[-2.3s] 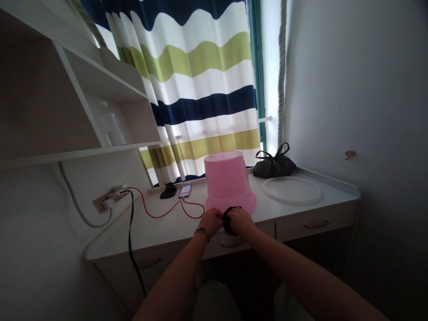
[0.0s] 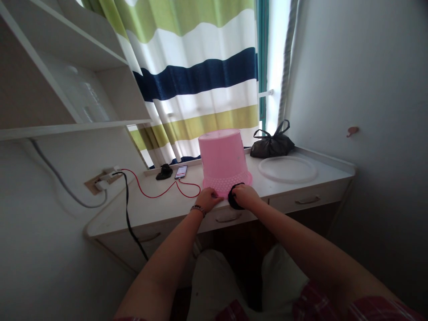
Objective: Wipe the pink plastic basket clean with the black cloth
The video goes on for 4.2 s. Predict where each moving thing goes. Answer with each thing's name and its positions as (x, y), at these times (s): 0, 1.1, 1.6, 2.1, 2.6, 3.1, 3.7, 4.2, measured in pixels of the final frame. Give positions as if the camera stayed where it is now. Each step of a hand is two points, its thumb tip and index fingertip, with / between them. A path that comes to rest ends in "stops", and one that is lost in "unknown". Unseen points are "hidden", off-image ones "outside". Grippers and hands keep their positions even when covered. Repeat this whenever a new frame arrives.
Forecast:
right hand: (236, 197)/(234, 196) (229, 198)/(228, 197) (231, 198)/(229, 196) (232, 198)/(230, 195) (236, 197)/(237, 194) (235, 197)/(240, 193) (236, 198)/(239, 195) (245, 197)/(245, 192)

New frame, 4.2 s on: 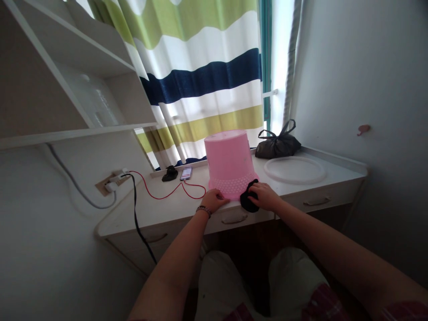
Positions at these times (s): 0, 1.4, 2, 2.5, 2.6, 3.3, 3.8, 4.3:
right hand: (252, 198)/(251, 193) (228, 202)/(230, 203) stops

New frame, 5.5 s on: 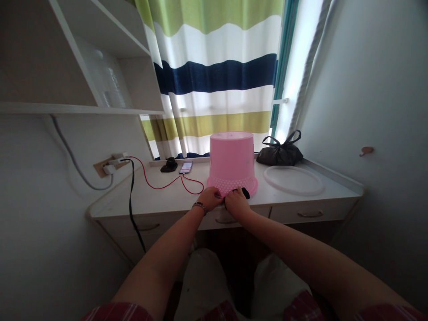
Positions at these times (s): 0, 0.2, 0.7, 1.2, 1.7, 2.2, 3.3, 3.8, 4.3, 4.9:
black cloth: (244, 193) (230, 204) (249, 198) (233, 202) (243, 199) (245, 201) (242, 202) (256, 195) (250, 199) (243, 203)
right hand: (228, 200)/(229, 200) (232, 199)/(232, 199) (251, 198)/(249, 195) (236, 201)/(237, 200) (247, 199)/(245, 195) (247, 200)/(248, 198) (248, 201)/(243, 198) (260, 196)/(256, 193) (254, 199)/(254, 196) (245, 202)/(245, 199)

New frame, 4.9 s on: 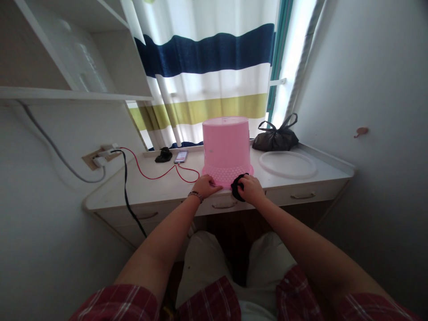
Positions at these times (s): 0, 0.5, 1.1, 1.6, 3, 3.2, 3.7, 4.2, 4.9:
black cloth: (237, 188) (230, 188) (230, 186) (230, 186) (230, 185) (230, 185) (239, 184) (244, 183) (226, 187)
left hand: (221, 187)/(214, 185) (216, 180)/(214, 180) (223, 172)/(221, 173) (217, 174)/(216, 177) (216, 173)/(217, 179) (219, 181)/(219, 181) (224, 185)/(221, 184) stops
right hand: (239, 187)/(239, 185) (233, 186)/(235, 184) (233, 185)/(234, 182) (233, 184)/(234, 182) (233, 184)/(235, 182) (233, 185)/(235, 182) (244, 184)/(242, 180) (247, 183)/(247, 181) (230, 187)/(231, 185)

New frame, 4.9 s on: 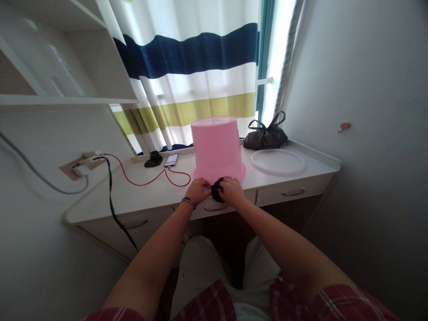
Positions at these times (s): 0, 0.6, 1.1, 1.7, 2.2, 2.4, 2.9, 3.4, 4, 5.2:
black cloth: (217, 190) (227, 187) (234, 183) stops
left hand: (213, 189)/(211, 187) (216, 188)/(209, 189) (215, 189)/(209, 188) (216, 190)/(210, 188) (218, 199)/(212, 189) (217, 199)/(211, 189) (214, 192)/(211, 189) (210, 191)/(210, 189) (209, 189)/(210, 189) (213, 191)/(207, 189)
right hand: (220, 189)/(222, 187) (232, 186)/(228, 183) (237, 177)/(237, 179) (237, 178)/(238, 179) (237, 178)/(238, 179) (237, 178)/(238, 179) (237, 178)/(238, 179) (237, 178)/(238, 179) (237, 180)/(237, 181) (235, 183)/(232, 181)

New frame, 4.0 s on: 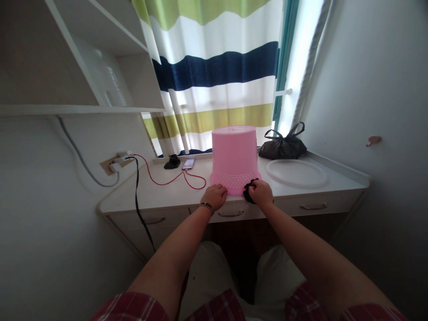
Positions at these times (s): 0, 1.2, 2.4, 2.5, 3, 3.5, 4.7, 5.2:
black cloth: (249, 192) (248, 192) (230, 197) (230, 197) (248, 194) (243, 197) (233, 198) (248, 192)
right hand: (253, 187)/(253, 189) (251, 190)/(249, 188) (234, 198)/(233, 194) (235, 198)/(232, 194) (251, 192)/(250, 190) (247, 195)/(247, 195) (239, 198)/(235, 195) (254, 194)/(251, 192)

